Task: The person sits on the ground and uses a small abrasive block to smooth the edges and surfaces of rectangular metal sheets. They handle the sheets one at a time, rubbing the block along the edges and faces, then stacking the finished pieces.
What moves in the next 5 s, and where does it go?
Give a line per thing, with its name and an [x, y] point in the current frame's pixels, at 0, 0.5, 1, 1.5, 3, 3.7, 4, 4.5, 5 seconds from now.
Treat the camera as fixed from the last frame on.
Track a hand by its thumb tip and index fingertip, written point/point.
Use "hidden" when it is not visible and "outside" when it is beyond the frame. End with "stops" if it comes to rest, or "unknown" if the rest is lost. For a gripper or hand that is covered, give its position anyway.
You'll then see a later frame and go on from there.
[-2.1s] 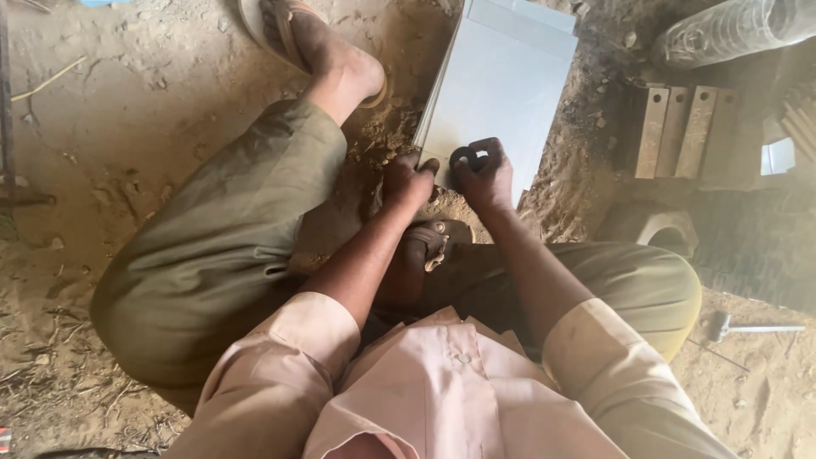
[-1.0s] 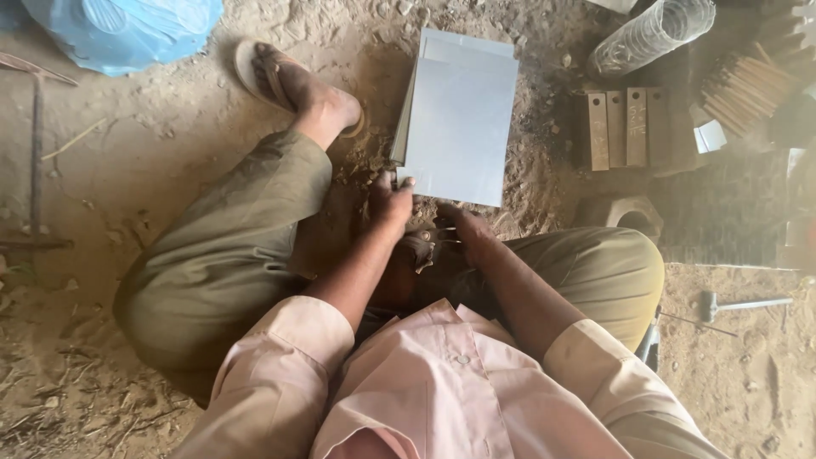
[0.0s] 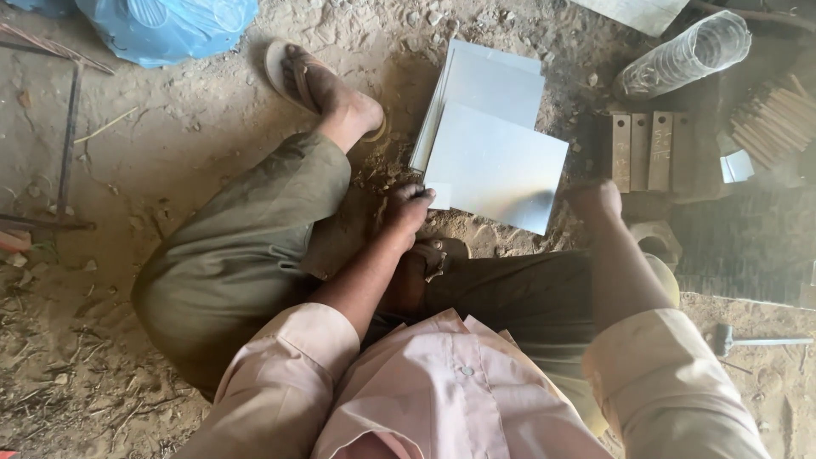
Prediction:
rectangular metal sheet: [496, 168] [496, 168] [496, 168] [496, 168] [496, 168] [496, 168] [496, 168] [496, 168] [513, 169]
left hand: [432, 192]/[431, 195] [425, 204]/[421, 190] [425, 202]/[424, 197] [440, 188]/[423, 191] [435, 181]/[430, 190] [436, 181]/[425, 183] [437, 181]/[430, 190] [437, 187]/[429, 198] [446, 205]/[447, 207]
right hand: [560, 193]/[562, 194] [448, 203]/[463, 175] [447, 208]/[456, 179] [485, 175]/[482, 162] [439, 162]/[431, 155] [456, 184]/[462, 174] [457, 187]/[463, 178] [464, 227]/[461, 224] [496, 204]/[498, 208]

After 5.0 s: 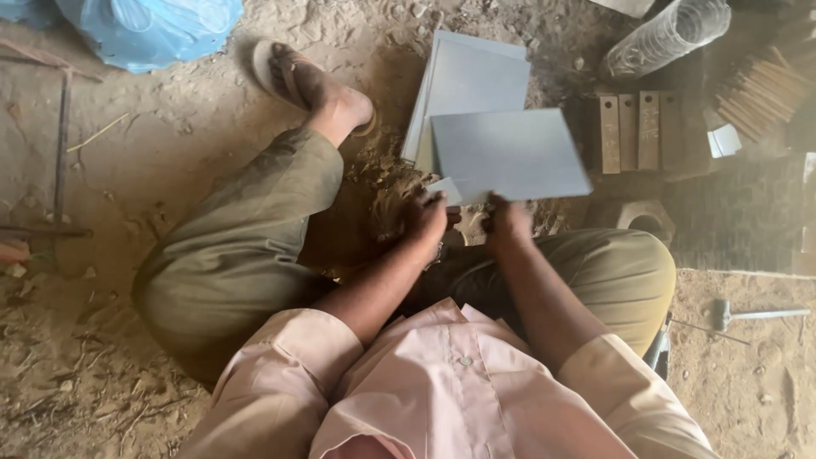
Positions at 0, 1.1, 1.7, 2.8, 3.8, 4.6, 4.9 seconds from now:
rectangular metal sheet: [509, 156] [479, 130] [482, 140] stops
small square metal piece: [444, 193] [417, 170] [435, 186] [441, 191] [441, 193] [434, 190] [434, 187]
left hand: [442, 193]/[443, 195] [416, 170]/[411, 173] [433, 190]/[420, 181] [420, 206]/[421, 196] [439, 188]/[423, 189] [436, 186]/[425, 186] [436, 186]/[432, 190]
right hand: [492, 191]/[494, 195] [507, 166]/[523, 161] [435, 211]/[438, 174] [443, 209]/[451, 179] [491, 179]/[484, 162] [434, 164]/[425, 157] [438, 163]/[426, 156]

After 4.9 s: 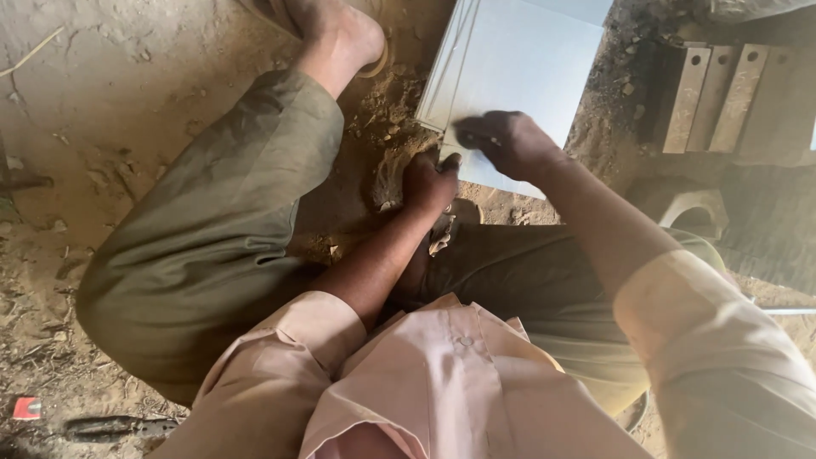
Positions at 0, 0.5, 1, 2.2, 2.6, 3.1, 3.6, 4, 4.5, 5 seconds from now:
rectangular metal sheet: [523, 99] [523, 99] [523, 99] [543, 118] [529, 129] [523, 114] [530, 122] stops
small square metal piece: [454, 158] [454, 163] [451, 164] [473, 169] [420, 138] [443, 150] [460, 167] stops
left hand: [457, 158]/[451, 161] [458, 162]/[457, 164] [453, 160]/[451, 165] [464, 161]/[464, 164] [404, 130]/[416, 127] [436, 145]/[442, 150] [448, 164]/[450, 160] [436, 182]/[433, 174] stops
right hand: [462, 136]/[448, 125] [477, 145]/[467, 132] [474, 174]/[478, 165] [517, 172]/[521, 179] [577, 178]/[581, 176] [574, 156]/[596, 138] [455, 189]/[463, 148] [461, 185]/[475, 146] stops

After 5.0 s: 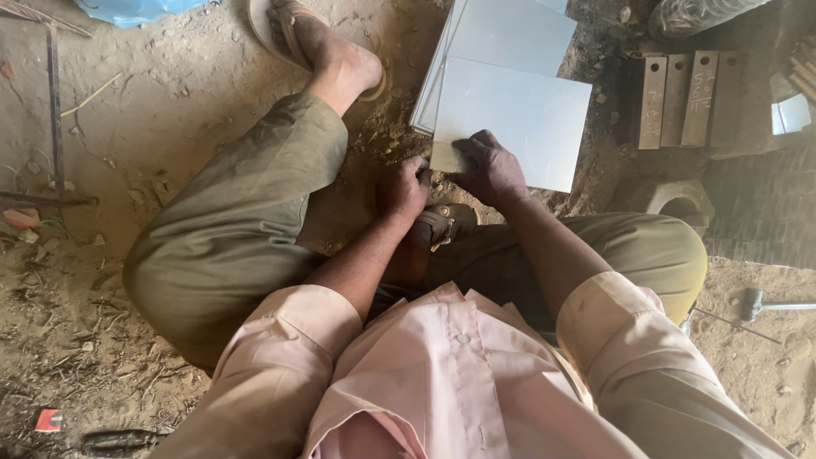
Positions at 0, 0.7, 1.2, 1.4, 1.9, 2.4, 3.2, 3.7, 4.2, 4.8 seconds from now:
left hand: [428, 175]/[427, 164] [443, 151]/[438, 159] [444, 147]/[437, 152] [443, 149]/[435, 155] [444, 145]/[436, 153] [449, 142]/[442, 153] [445, 144]/[445, 153] [444, 144]/[442, 158] [444, 144]/[445, 150] [448, 142]/[443, 150]
right hand: [450, 178]/[458, 143] [472, 137]/[475, 127] [441, 129]/[432, 112] [432, 124]/[421, 109] [466, 124]/[451, 103] [457, 158]/[468, 134] [448, 126]/[440, 110] [432, 124]/[423, 114] [461, 131]/[455, 117] [463, 143]/[465, 126]

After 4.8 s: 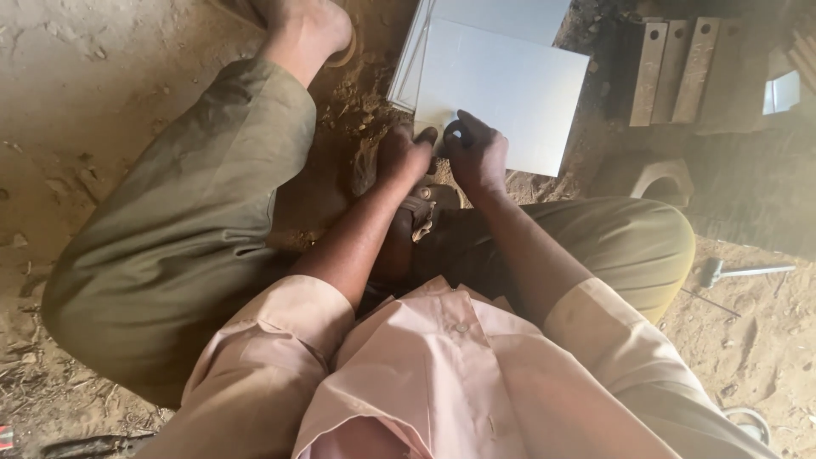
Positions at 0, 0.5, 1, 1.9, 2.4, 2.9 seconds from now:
rectangular metal sheet: [500, 98] [500, 98] [507, 104] outside outside outside
small square metal piece: [430, 138] [431, 140] [475, 136] [560, 126] [551, 128] [543, 129]
left hand: [434, 131]/[428, 138] [432, 133]/[425, 135] [432, 113]/[411, 118] outside outside outside
right hand: [452, 133]/[454, 113] [451, 158]/[450, 137] [460, 166]/[474, 177] [558, 149]/[558, 141] unknown

